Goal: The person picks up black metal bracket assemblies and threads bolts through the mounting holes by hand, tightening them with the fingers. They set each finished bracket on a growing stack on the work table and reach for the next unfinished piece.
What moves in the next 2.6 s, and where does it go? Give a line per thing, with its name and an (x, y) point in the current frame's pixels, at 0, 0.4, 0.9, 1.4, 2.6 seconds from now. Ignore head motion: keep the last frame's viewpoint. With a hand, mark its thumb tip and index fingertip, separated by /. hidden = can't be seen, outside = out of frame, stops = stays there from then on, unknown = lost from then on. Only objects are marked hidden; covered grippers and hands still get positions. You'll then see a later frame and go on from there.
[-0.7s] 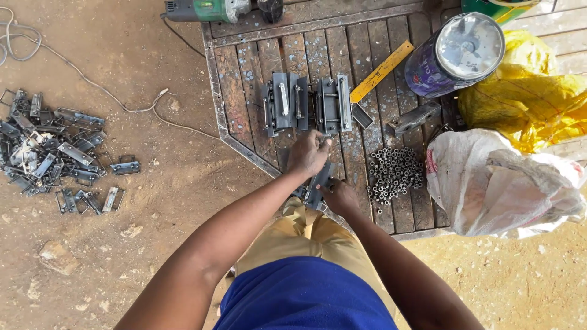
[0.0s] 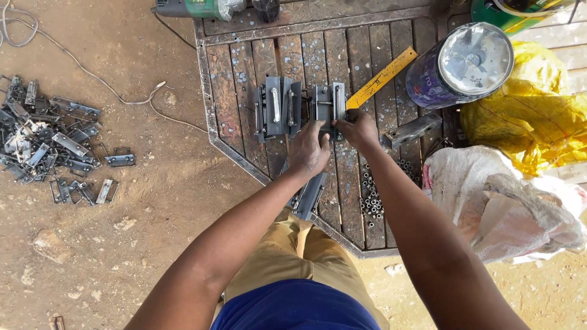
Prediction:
dark metal bracket with bolts: (338, 109) (367, 117) (348, 173) (322, 184) (322, 194)
left hand: (326, 135)/(325, 122) (327, 125)/(323, 120) (345, 148)/(368, 163) (326, 166)/(325, 169) (327, 179)/(324, 181)
right hand: (333, 121)/(348, 113) (364, 127)/(363, 125) (358, 182)/(350, 188) (368, 212)/(397, 210) (397, 204)/(397, 199)

